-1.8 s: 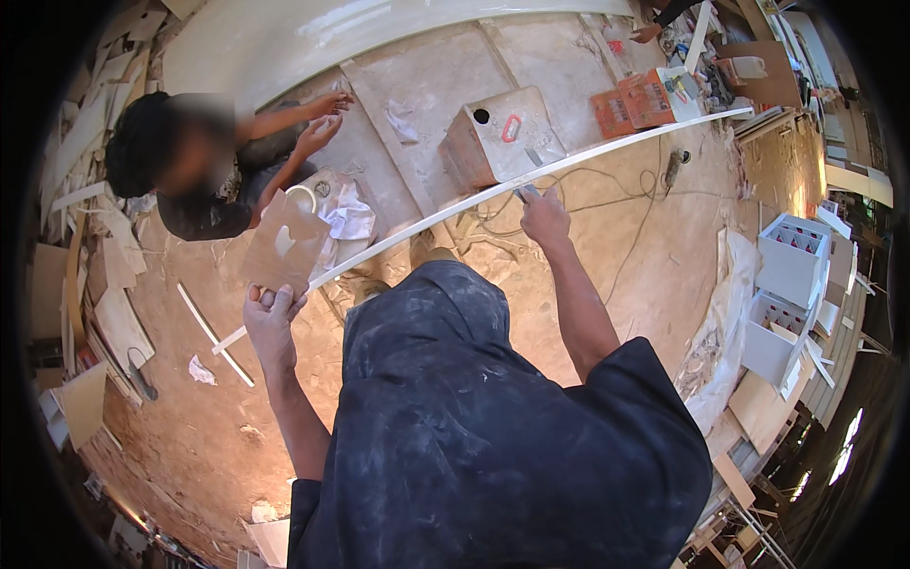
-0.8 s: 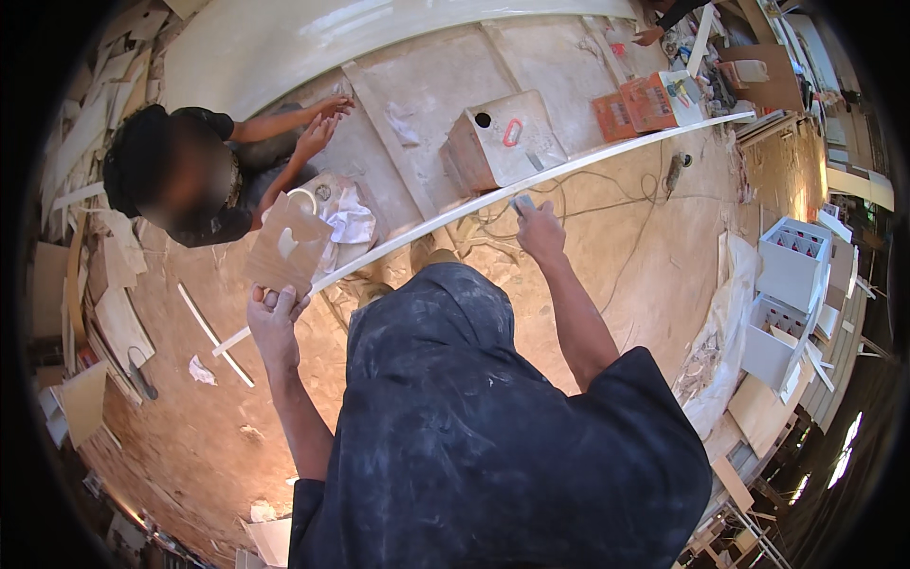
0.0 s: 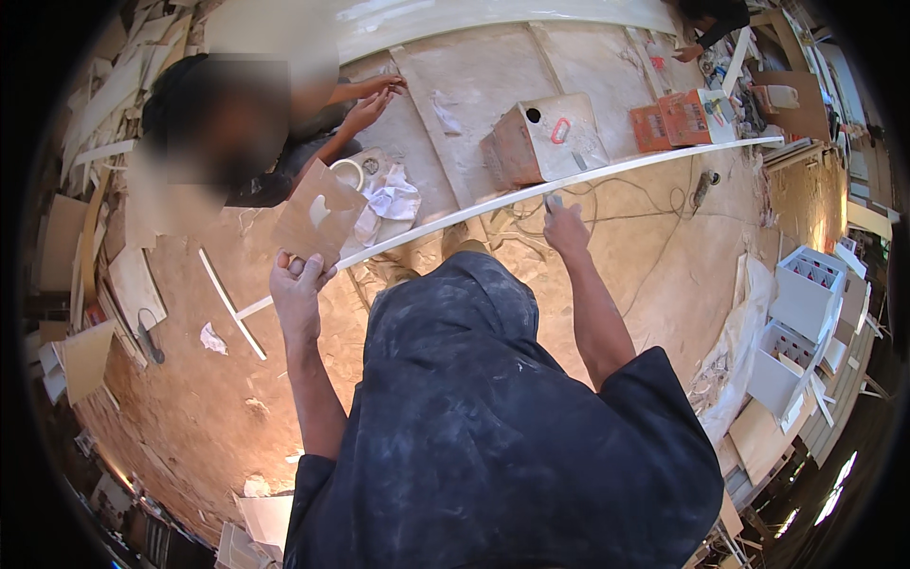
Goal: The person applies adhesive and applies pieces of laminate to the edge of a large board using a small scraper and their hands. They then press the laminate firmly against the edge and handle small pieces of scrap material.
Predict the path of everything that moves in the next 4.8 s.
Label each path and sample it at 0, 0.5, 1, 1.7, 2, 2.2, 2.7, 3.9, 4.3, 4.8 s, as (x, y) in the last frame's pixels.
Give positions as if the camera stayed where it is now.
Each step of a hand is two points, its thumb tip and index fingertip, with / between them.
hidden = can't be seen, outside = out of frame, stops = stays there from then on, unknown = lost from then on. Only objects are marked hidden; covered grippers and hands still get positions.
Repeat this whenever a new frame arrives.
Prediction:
square brown laminate palette with putty: (318, 213) (286, 228) (271, 250) (265, 265) (258, 275) (257, 314) (308, 304) (470, 321) (429, 284) (518, 225)
small rectangular scraper: (553, 202) (440, 231) (477, 229) (444, 242) (411, 221) (422, 219) (492, 165) (510, 337) (597, 247) (588, 192)
left hand: (316, 256)/(307, 244) (287, 269)/(281, 257) (273, 286)/(269, 273) (271, 299)/(265, 286) (266, 313)/(257, 302) (273, 347)/(261, 336) (323, 340)/(307, 330) (460, 338)/(452, 317) (428, 321)/(413, 304) (516, 264)/(499, 247)
right hand: (548, 221)/(548, 206) (448, 249)/(435, 231) (488, 248)/(476, 230) (448, 255)/(443, 241) (417, 219)/(408, 219) (428, 219)/(419, 221) (502, 174)/(492, 162) (534, 330)/(499, 317) (609, 242)/(589, 228) (587, 205)/(590, 183)

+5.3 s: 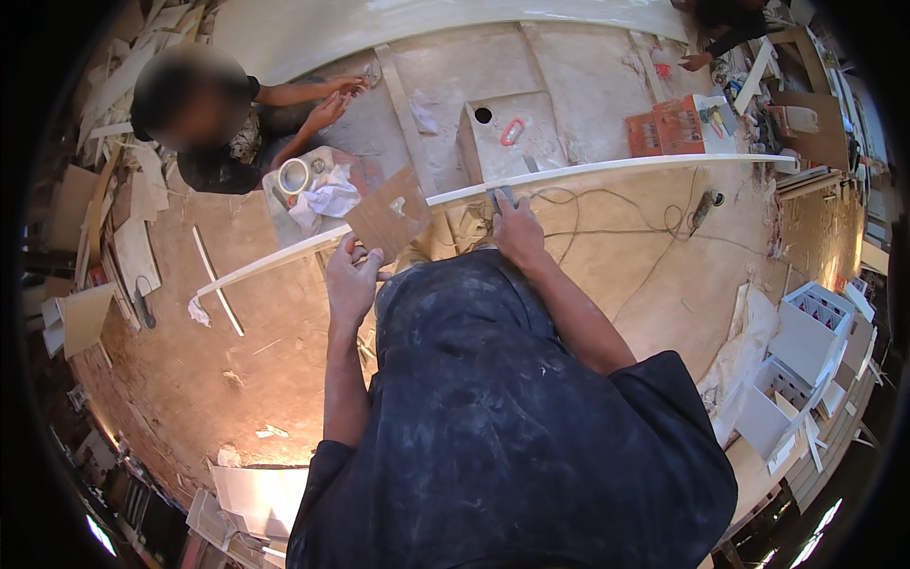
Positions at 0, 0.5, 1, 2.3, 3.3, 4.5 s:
square brown laminate palette with putty: (388, 216) (377, 212) (367, 205) (366, 212) (353, 211) (344, 212)
small rectangular scraper: (502, 198) (490, 211) (491, 208) (489, 192) (498, 224) (454, 211)
left hand: (377, 249)/(371, 231) (362, 245)/(359, 226) (354, 236)/(350, 217) (357, 245)/(352, 226) (339, 245)/(335, 230) (331, 249)/(327, 230)
right hand: (498, 218)/(502, 192) (486, 229)/(492, 208) (486, 226)/(494, 203) (484, 211)/(491, 188) (502, 215)/(491, 215) (457, 195)/(469, 192)

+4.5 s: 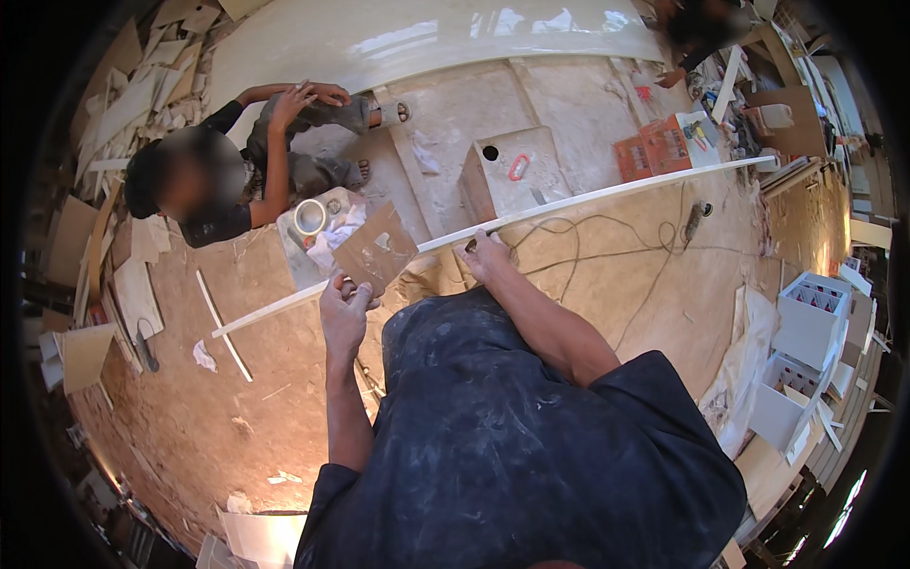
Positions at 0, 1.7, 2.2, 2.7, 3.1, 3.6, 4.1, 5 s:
square brown laminate palette with putty: (375, 249) (382, 249) (386, 251) (395, 246) (395, 248) (386, 247) (395, 240) (417, 235)
small rectangular scraper: (471, 246) (490, 254) (489, 237) (514, 220) (509, 232) (513, 229) (518, 222) (444, 234)
left hand: (365, 286)/(358, 267) (371, 280)/(366, 266) (375, 284)/(370, 269) (384, 278)/(377, 264) (386, 281)/(378, 267) (377, 278)/(371, 265) (385, 272)/(379, 256) (407, 269)/(403, 252)
right hand: (474, 230)/(483, 227) (496, 244)/(510, 231) (492, 256)/(495, 232) (516, 242)/(512, 218) (506, 249)/(507, 227) (510, 246)/(513, 224) (512, 240)/(517, 217) (460, 250)/(445, 227)

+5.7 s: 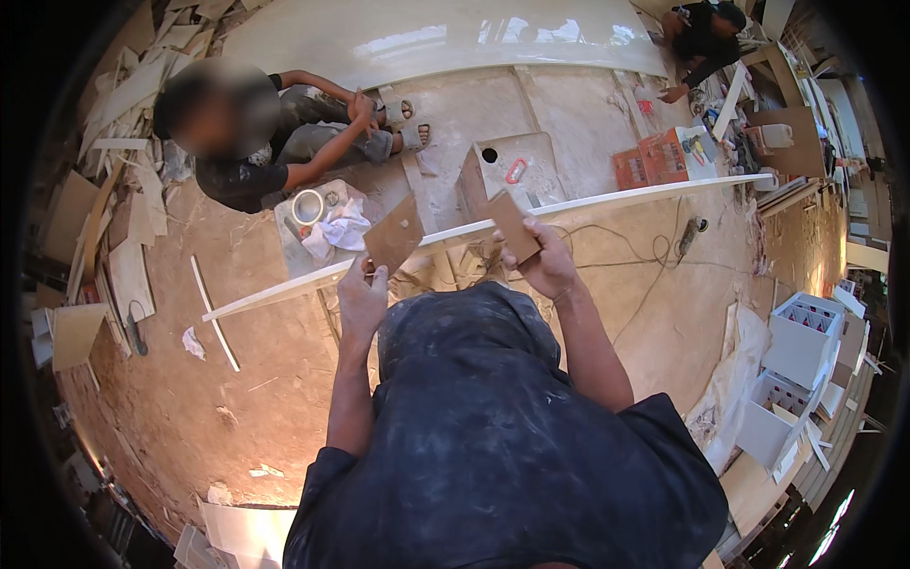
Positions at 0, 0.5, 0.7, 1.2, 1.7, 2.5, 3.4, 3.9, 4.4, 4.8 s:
square brown laminate palette with putty: (394, 236) (399, 237) (394, 240) (394, 243) (390, 239) (378, 234) (429, 191) (491, 197) (515, 198) (533, 209)
small rectangular scraper: (512, 226) (505, 237) (503, 232) (506, 232) (506, 227) (497, 243) (611, 218) (654, 195) (650, 195) (647, 201)
left hand: (382, 268)/(380, 253) (383, 270)/(380, 252) (381, 272)/(379, 257) (380, 274)/(378, 257) (378, 270)/(375, 254) (365, 265)/(361, 253) (419, 226)/(413, 214) (492, 234)/(472, 217) (519, 234)/(499, 216) (536, 244)/(521, 228)
right hand: (529, 218)/(502, 209) (507, 247)/(512, 228) (504, 243)/(508, 226) (503, 248)/(510, 230) (504, 245)/(509, 230) (499, 249)/(504, 238) (604, 232)/(613, 218) (651, 208)/(655, 194) (649, 211)/(650, 192) (647, 218)/(645, 198)

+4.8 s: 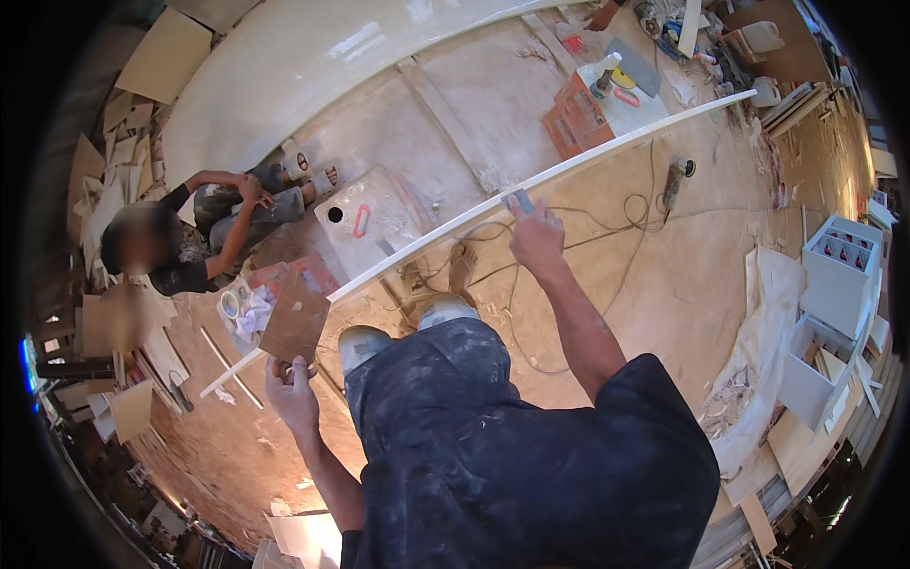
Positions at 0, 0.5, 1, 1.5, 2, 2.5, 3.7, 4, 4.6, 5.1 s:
square brown laminate palette with putty: (296, 319) (352, 314) (482, 293) (586, 197) (571, 210) (590, 199) (626, 205) (675, 238) (679, 210) (681, 192)
small rectangular scraper: (519, 203) (526, 256) (530, 256) (631, 201) (615, 174) (632, 151) (680, 210) (716, 239) (804, 231) (768, 133)
left hand: (296, 358)/(286, 344) (357, 351)/(348, 336) (475, 327)/(472, 319) (587, 233)/(573, 216) (577, 250)/(563, 236) (596, 234)/(579, 216) (635, 250)/(613, 229) (674, 278)/(666, 264) (695, 255)/(701, 230) (691, 216)/(680, 205)
right hand: (521, 227)/(516, 199) (533, 271)/(527, 245) (558, 273)/(542, 252) (638, 190)/(607, 191) (626, 173)/(604, 170) (634, 173)/(626, 148) (694, 204)/(666, 199) (727, 228)/(706, 233) (809, 211)/(799, 234) (774, 131)/(763, 126)

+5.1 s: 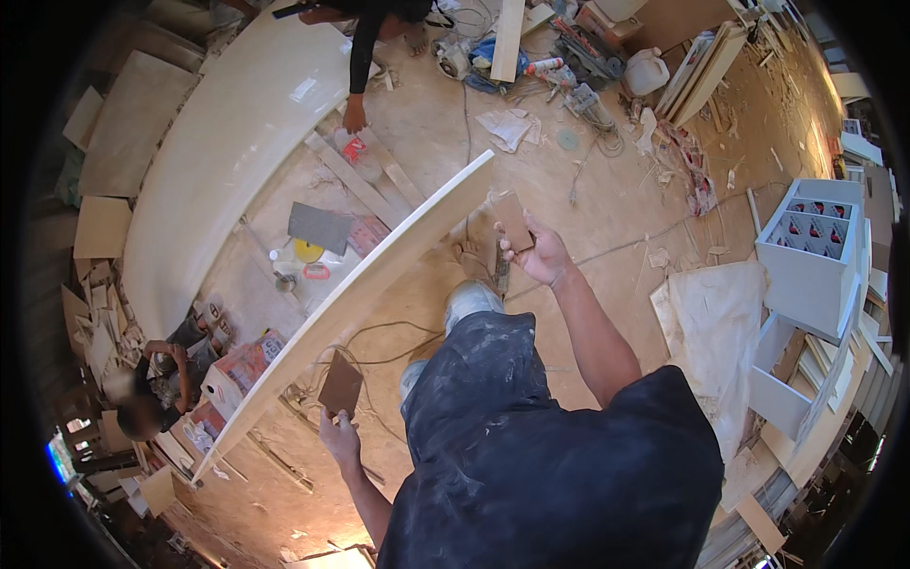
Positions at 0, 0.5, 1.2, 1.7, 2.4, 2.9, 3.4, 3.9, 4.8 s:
square brown laminate palette with putty: (340, 385) (323, 362) (347, 344) (346, 336) (354, 338) (355, 337) (355, 333) (354, 333) (354, 342)
small rectangular scraper: (512, 222) (504, 156) (501, 158) (504, 160) (502, 162) (503, 162) (502, 165) (501, 161) (503, 169)
left hand: (342, 412)/(334, 402) (323, 394)/(313, 380) (347, 375)/(338, 365) (346, 367)/(336, 357) (354, 369)/(344, 358) (354, 369)/(344, 359) (354, 364)/(345, 355) (352, 365)/(344, 357) (355, 374)/(344, 364)
right hand: (527, 211)/(504, 212) (510, 153)/(503, 157) (507, 155)/(501, 161) (512, 155)/(507, 161) (509, 158)/(501, 162) (508, 162)/(501, 164) (509, 165)/(503, 167) (506, 158)/(500, 161) (503, 173)/(506, 169)

